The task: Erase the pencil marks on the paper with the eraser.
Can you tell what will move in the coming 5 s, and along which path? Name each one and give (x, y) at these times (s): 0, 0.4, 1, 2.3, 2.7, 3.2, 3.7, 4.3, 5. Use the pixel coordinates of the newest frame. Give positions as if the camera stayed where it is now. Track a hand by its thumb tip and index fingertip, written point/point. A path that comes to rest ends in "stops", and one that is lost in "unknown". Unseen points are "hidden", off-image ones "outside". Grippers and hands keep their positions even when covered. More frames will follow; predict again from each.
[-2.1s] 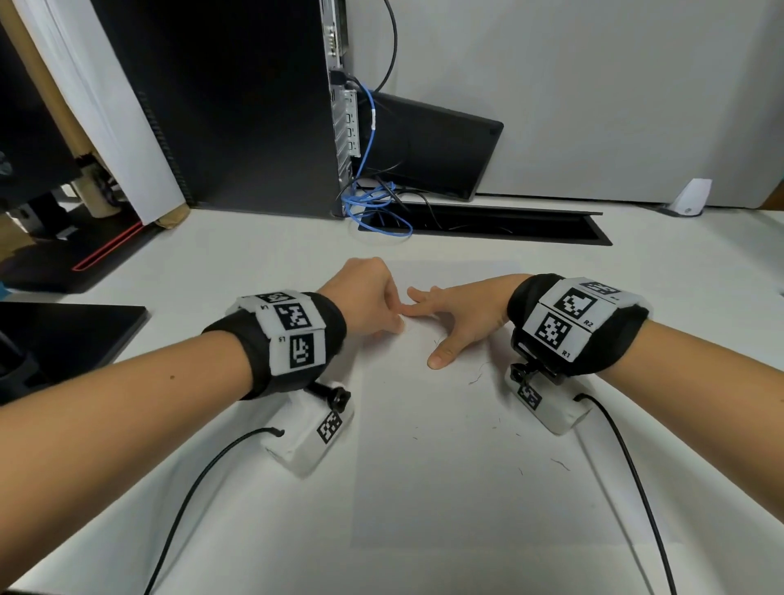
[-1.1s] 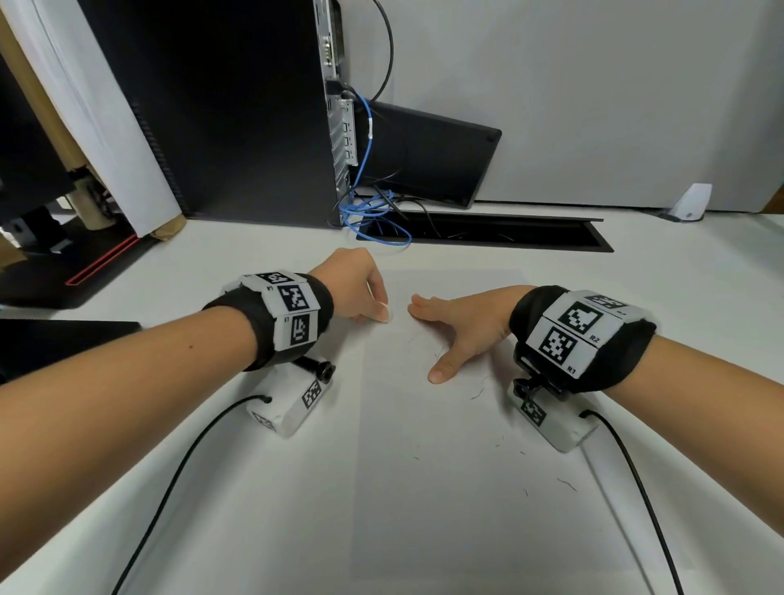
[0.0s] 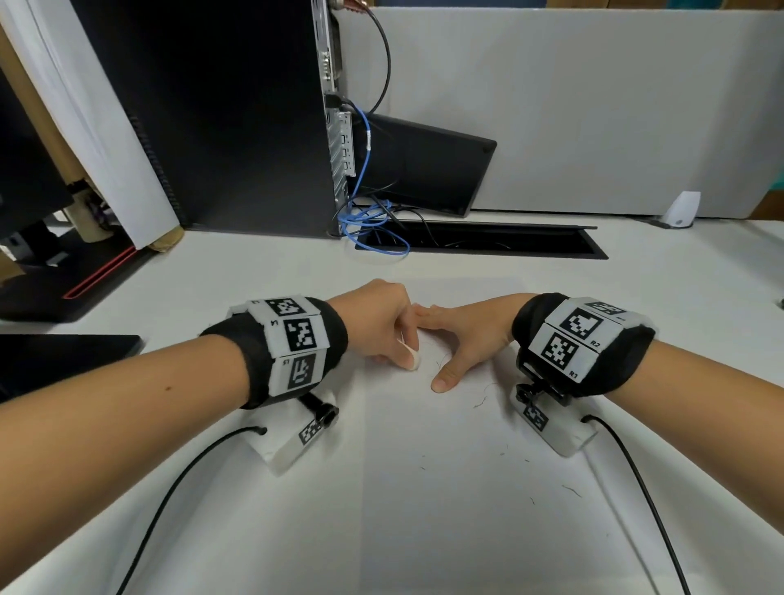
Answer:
small white eraser: (412, 357) (414, 341) (416, 351) (416, 319) (444, 325) (435, 357) (429, 337) (456, 357) (447, 325)
left hand: (418, 359)/(415, 355) (420, 341)/(419, 334) (423, 352)/(417, 348) (412, 326)/(407, 278) (422, 376)/(414, 308) (429, 401)/(418, 305) (431, 402)/(418, 306) (430, 404)/(417, 306) (434, 388)/(417, 321)
right hand: (431, 389)/(404, 314) (429, 388)/(405, 314) (428, 388)/(406, 313) (422, 333)/(426, 327) (433, 328)/(436, 323) (428, 354)/(431, 355) (425, 341)/(434, 343) (445, 359)/(452, 359) (438, 328)/(446, 326)

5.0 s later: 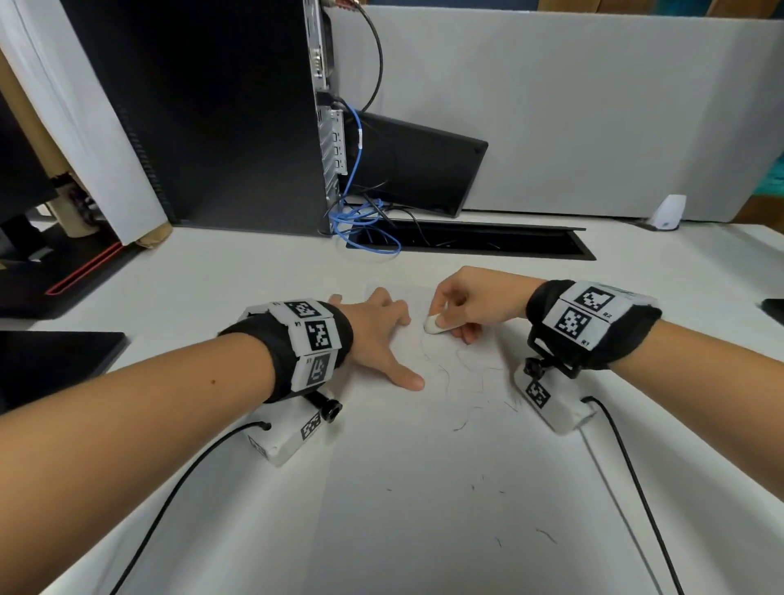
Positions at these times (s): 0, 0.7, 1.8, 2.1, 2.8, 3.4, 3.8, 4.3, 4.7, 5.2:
small white eraser: (436, 324) (427, 319) (425, 365) (438, 364) (447, 359) (449, 366) (461, 399) (477, 363) (481, 390) (472, 384)
left hand: (423, 387)/(407, 320) (421, 387)/(417, 303) (423, 390)/(421, 311) (420, 389)/(415, 302) (421, 387)/(420, 303) (430, 412)/(429, 320) (429, 419)/(430, 317) (429, 419)/(432, 321) (463, 426)/(468, 328) (459, 440)/(469, 333)
right hand: (427, 327)/(436, 325) (421, 324)/(429, 321) (415, 360)/(422, 363) (429, 363)/(439, 361) (437, 357)/(453, 357) (443, 366)/(460, 363) (448, 390)/(468, 386) (470, 360)/(485, 361) (471, 390)/(491, 385) (463, 385)/(481, 379)

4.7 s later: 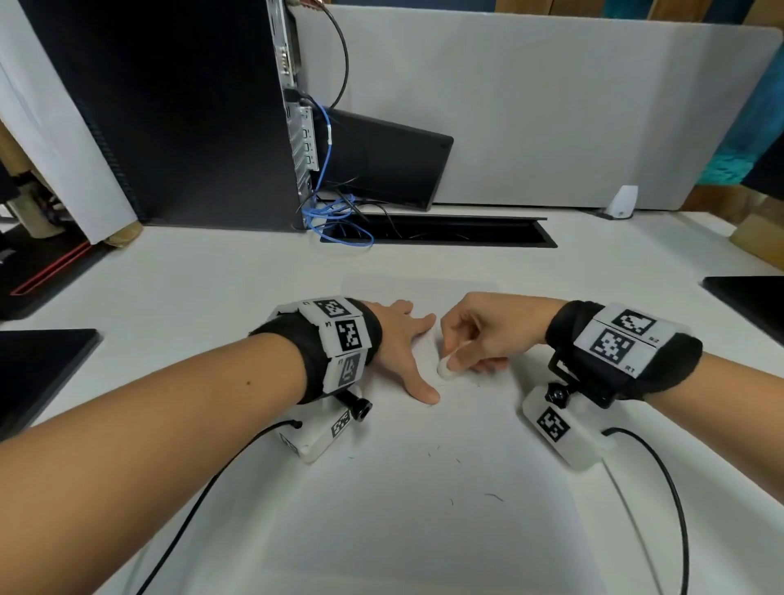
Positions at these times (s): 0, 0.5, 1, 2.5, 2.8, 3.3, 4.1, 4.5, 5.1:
small white eraser: (448, 367) (440, 361) (434, 368) (477, 359) (480, 348) (496, 394) (483, 331) (476, 341) (469, 343)
left hand: (433, 402)/(437, 313) (430, 414)/(438, 318) (430, 414)/(438, 325) (445, 411)/(456, 316) (460, 407)/(467, 317) (461, 405)/(474, 311) (455, 414)/(473, 318) (466, 395)/(453, 309) (469, 395)/(455, 307)
right hand: (439, 368)/(457, 361) (431, 363)/(448, 357) (425, 369)/(440, 361) (470, 357)/(483, 356) (469, 345)/(482, 342) (486, 394)/(501, 393) (481, 330)/(487, 330) (472, 346)/(482, 339) (461, 344)/(472, 343)

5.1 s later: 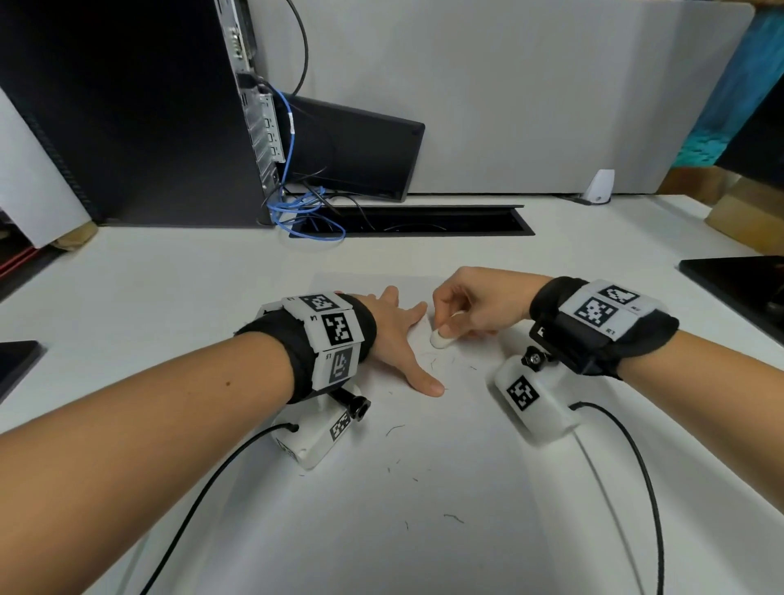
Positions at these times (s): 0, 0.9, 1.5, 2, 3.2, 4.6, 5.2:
small white eraser: (441, 339) (454, 348) (477, 366) (435, 318) (430, 329) (403, 328) (400, 333)
left hand: (441, 394)/(427, 301) (440, 393)/(425, 300) (438, 394)/(425, 300) (419, 392)/(417, 300) (409, 389)/(410, 299) (393, 380)/(387, 293) (394, 381)/(391, 298)
right hand: (432, 341)/(443, 339) (447, 346)/(455, 347) (467, 362)/(472, 365) (431, 327)/(433, 318) (421, 338)/(432, 329) (397, 334)/(409, 328) (394, 332)/(395, 333)

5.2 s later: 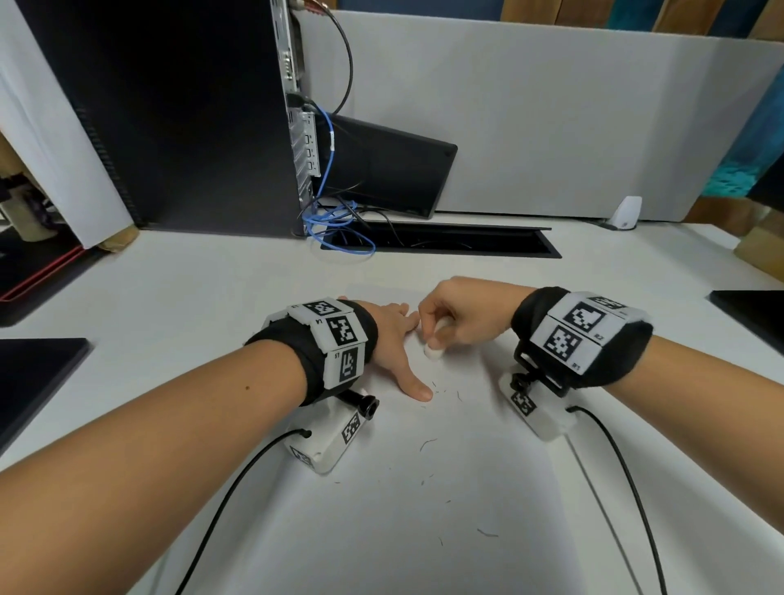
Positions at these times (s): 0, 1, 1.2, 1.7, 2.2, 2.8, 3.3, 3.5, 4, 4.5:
small white eraser: (434, 350) (442, 374) (431, 341) (444, 339) (437, 321) (442, 341) (440, 337) (442, 321) (465, 297) (406, 302)
white sheet of paper with pencil marks: (421, 440) (421, 440) (421, 440) (421, 440) (453, 445) (453, 446) (453, 446) (453, 446) (468, 434) (467, 410)
left hand: (427, 398)/(422, 314) (427, 397)/(419, 310) (427, 396)/(421, 312) (431, 395)/(418, 310) (444, 384)/(419, 320) (448, 385)/(426, 309) (448, 386)/(428, 310) (447, 385)/(426, 309) (432, 374)/(404, 316) (420, 309)/(407, 306)
right hand: (428, 348)/(429, 350) (435, 364)/(439, 370) (431, 333)/(428, 340) (440, 333)/(444, 338) (426, 326)/(437, 322) (436, 336)/(441, 337) (434, 335)/(441, 337) (439, 322)/(445, 325) (477, 293)/(458, 293) (434, 307)/(441, 294)

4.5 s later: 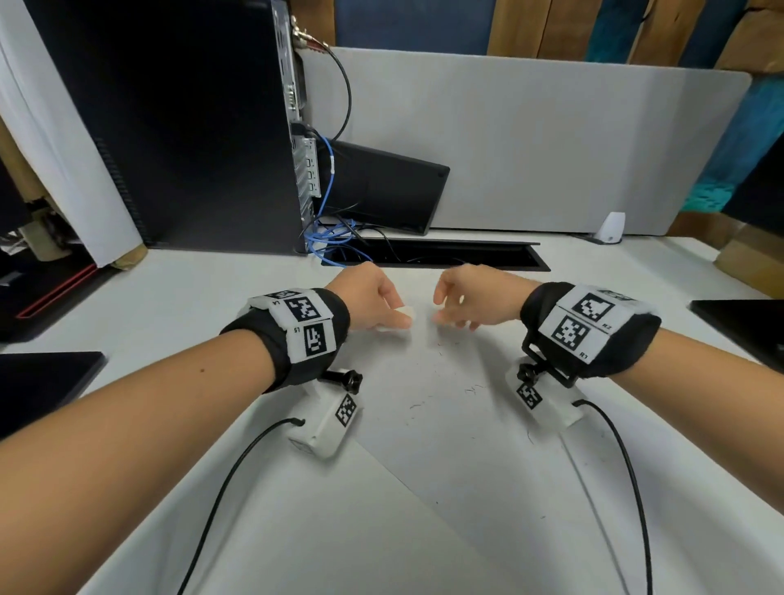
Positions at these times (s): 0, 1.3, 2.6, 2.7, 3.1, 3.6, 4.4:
small white eraser: (403, 314) (410, 348) (403, 363) (399, 350) (403, 379) (401, 380) (396, 367)
white sheet of paper with pencil marks: (484, 423) (484, 423) (484, 423) (484, 423) (484, 423) (443, 409) (446, 404)
left hand: (416, 320)/(404, 318) (412, 346)/(408, 339) (413, 361)/(404, 358) (409, 350)/(401, 345) (410, 382)/(402, 380) (408, 377)/(401, 374) (408, 370)/(400, 364)
right hand: (429, 318)/(436, 306) (435, 383)/(413, 323) (434, 384)/(411, 324) (434, 384)/(411, 324) (430, 388)/(409, 338) (435, 418)/(403, 341) (433, 417)/(404, 342)

